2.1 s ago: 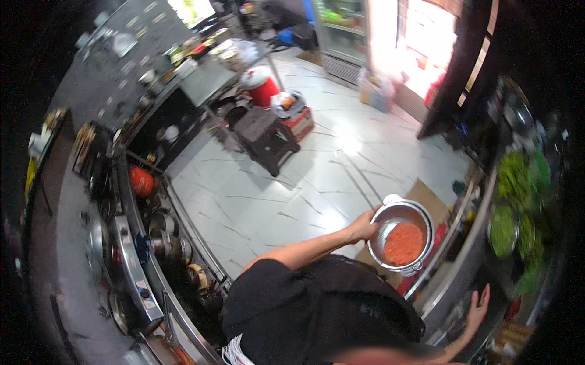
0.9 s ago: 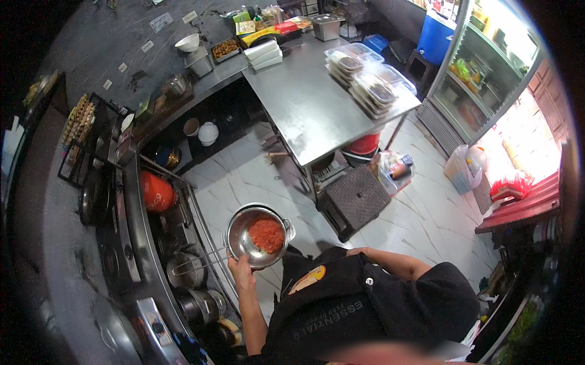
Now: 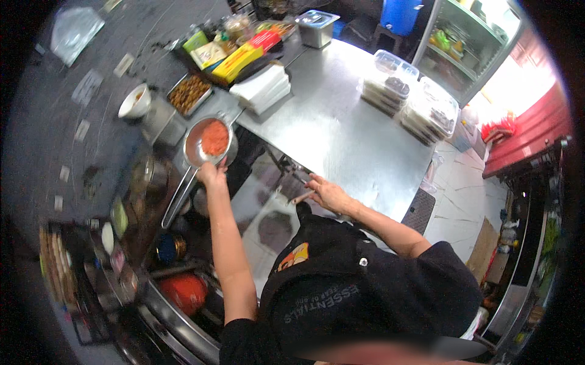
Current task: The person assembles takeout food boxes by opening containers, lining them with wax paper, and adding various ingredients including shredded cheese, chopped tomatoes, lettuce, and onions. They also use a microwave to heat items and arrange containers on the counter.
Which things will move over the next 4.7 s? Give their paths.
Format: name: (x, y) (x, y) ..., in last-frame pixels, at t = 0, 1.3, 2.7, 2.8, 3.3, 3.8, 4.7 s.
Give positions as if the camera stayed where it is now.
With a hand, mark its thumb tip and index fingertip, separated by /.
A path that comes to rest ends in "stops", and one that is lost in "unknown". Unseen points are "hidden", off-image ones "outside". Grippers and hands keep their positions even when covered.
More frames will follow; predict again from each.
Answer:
steel pot with strainer of chopped tomatoes: (209, 143) (207, 117) stops
round black tray: (262, 65) (280, 67) hidden hidden hidden hidden hidden
left hand: (212, 162)/(204, 160) (260, 109)/(255, 111) (240, 297)/(247, 300) (245, 299)/(253, 302) (226, 281)/(234, 282) (234, 291)/(241, 293) (228, 294)/(234, 295)
right hand: (313, 196)/(310, 185) (308, 60)/(301, 54) (220, 227)/(219, 223) (219, 224)/(219, 220) (199, 239)/(200, 234) (92, 288)/(85, 270) (95, 288)/(83, 273)

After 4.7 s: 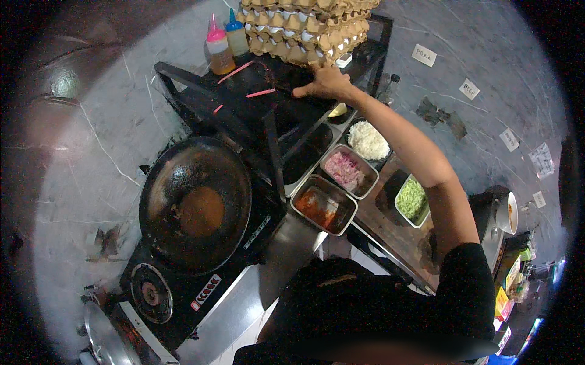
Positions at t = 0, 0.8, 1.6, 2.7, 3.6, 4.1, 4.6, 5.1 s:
round black tray: hidden hidden (482, 342) (482, 342) (480, 346) (509, 338) (429, 179) (457, 197)
left hand: (291, 283)/(288, 284) (284, 262)/(280, 262) (364, 289)/(363, 286) outside (471, 336)/(471, 326) (512, 321)/(512, 311) (430, 160)/(426, 160) (460, 182)/(457, 172)
right hand: (292, 96)/(311, 62) (374, 275)/(370, 277) (419, 341)/(420, 340) outside outside outside (442, 356)/(445, 352) outside

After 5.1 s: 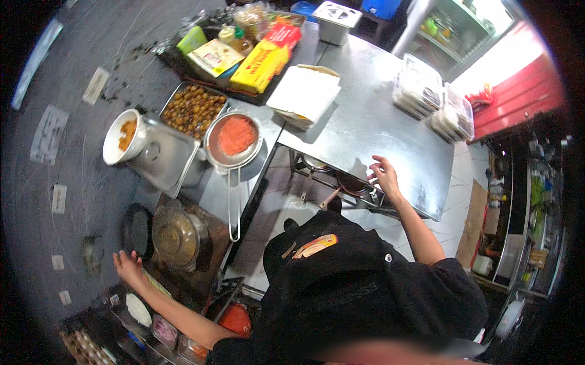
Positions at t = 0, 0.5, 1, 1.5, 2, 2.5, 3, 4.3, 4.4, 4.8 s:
small lidded steel food pan: (335, 22) (335, 22) (325, 21) (309, 30) (319, 21) (319, 21) (319, 21) hidden hidden hidden
stack of clear meal containers with rice and meat: (452, 116) (452, 116) (452, 116) (452, 116) (452, 116) (450, 116) (445, 146) hidden hidden hidden
left hand: (121, 251)/(117, 248) (344, 59)/(333, 56) (323, 24)/(318, 24) (291, 31)/(291, 28) (336, 39)/(329, 46) (394, 70)/(392, 81) (398, 127)/(393, 131) (474, 281)/(476, 278) (473, 289)/(476, 284) (484, 288)/(486, 285)
right hand: (374, 167)/(373, 157) (423, 153)/(422, 148) (450, 186)/(450, 183) (454, 158)/(455, 156) (473, 142)/(464, 144) (462, 124)/(451, 124) (456, 159)/(446, 157) (433, 300)/(430, 298) (435, 304)/(432, 302) (453, 314)/(450, 311)

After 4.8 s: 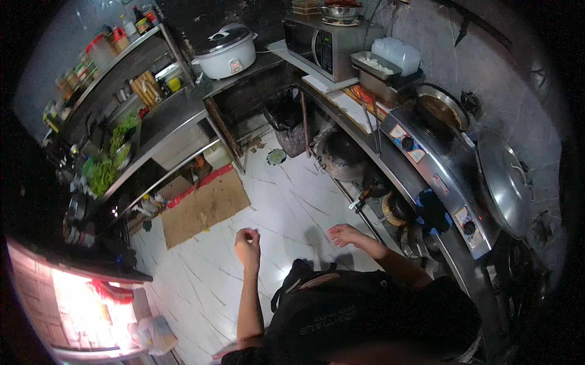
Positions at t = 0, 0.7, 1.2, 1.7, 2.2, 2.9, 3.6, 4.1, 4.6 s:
stack of clear meal containers with fogged lids: hidden hidden hidden (320, 44) (326, 51) (321, 51) (315, 54) (309, 52) (303, 56)
microwave door: (301, 44) (301, 44) (302, 42) (268, 43) (262, 28) stops
left hand: (258, 233)/(252, 232) (312, 70)/(304, 59) (330, 71)/(320, 65) (259, 85)/(243, 79) (264, 103)/(267, 104) (309, 40)/(315, 49) (296, 37)/(306, 44) (308, 38)/(314, 47) (291, 50)/(298, 56)
right hand: (329, 234)/(327, 233) (335, 148)/(335, 151) (332, 110)/(331, 105) (316, 59)/(320, 61) (331, 55)/(329, 55) (328, 58)/(326, 59) (324, 63)/(323, 65) (326, 51)/(320, 52) (318, 46)/(309, 50)

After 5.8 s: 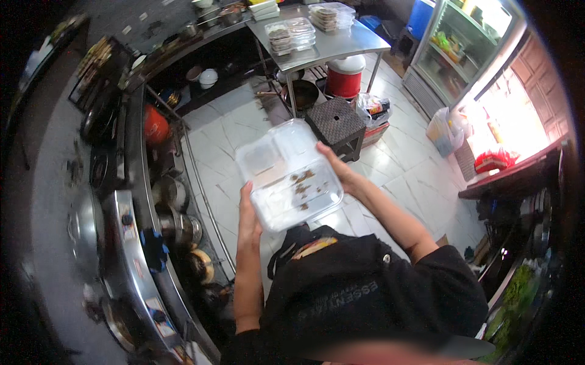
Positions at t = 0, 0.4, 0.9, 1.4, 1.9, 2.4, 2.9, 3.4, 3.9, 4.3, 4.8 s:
stack of clear meal containers with rice and meat: (291, 36) (291, 36) (291, 36) (291, 36) (291, 34) (297, 47) (293, 75) (284, 253) outside outside outside
stack of clear meal containers with fogged lids: (289, 175) (348, 86) (357, 45) (354, 44) (350, 28) (350, 28) (350, 28) hidden hidden hidden hidden
left hand: (248, 183)/(265, 178) (318, 70)/(331, 77) (338, 38)/(342, 43) (338, 32)/(329, 42) (270, 33)/(271, 44) (275, 43)/(285, 46) (274, 82)/(280, 82) (285, 287)/(283, 273) outside outside outside
right hand: (318, 142)/(298, 160) (378, 68)/(361, 81) (371, 28)/(364, 40) (370, 26)/(363, 38) (317, 22)/(323, 33) (315, 39)/(313, 52) (307, 54)/(306, 65) (267, 211)/(263, 211) outside outside outside

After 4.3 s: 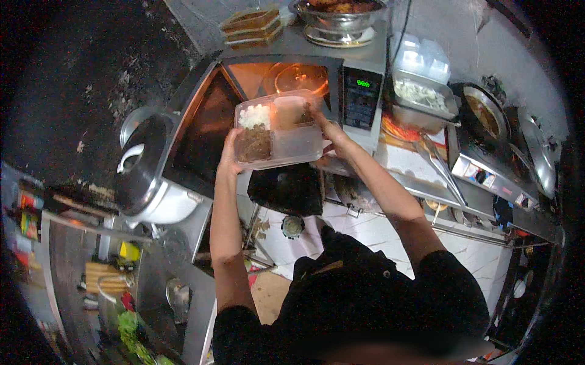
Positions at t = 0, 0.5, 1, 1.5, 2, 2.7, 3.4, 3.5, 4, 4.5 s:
stack of clear meal containers with rice and meat: (279, 130) (283, 92) (289, 86) (294, 84) stops
microwave door: (203, 128) (203, 128) (203, 128) (213, 128) (269, 102) (284, 84) stops
left hand: (239, 128)/(253, 128) (252, 86)/(265, 85) (255, 65)/(266, 72) (181, 154)/(159, 140) (229, 157)/(238, 150) (291, 182)/(294, 175) (294, 194)/(298, 187) (294, 197)/(297, 189) (295, 198)/(297, 191) (296, 204)/(298, 196)
right hand: (314, 108)/(308, 122) (325, 81)/(316, 82) (311, 158)/(306, 146) (327, 197)/(322, 190) (338, 211)/(339, 207) (367, 130)/(379, 129) (368, 131)/(378, 129) (368, 130)/(378, 129) (366, 127)/(379, 129) (365, 127)/(378, 129)

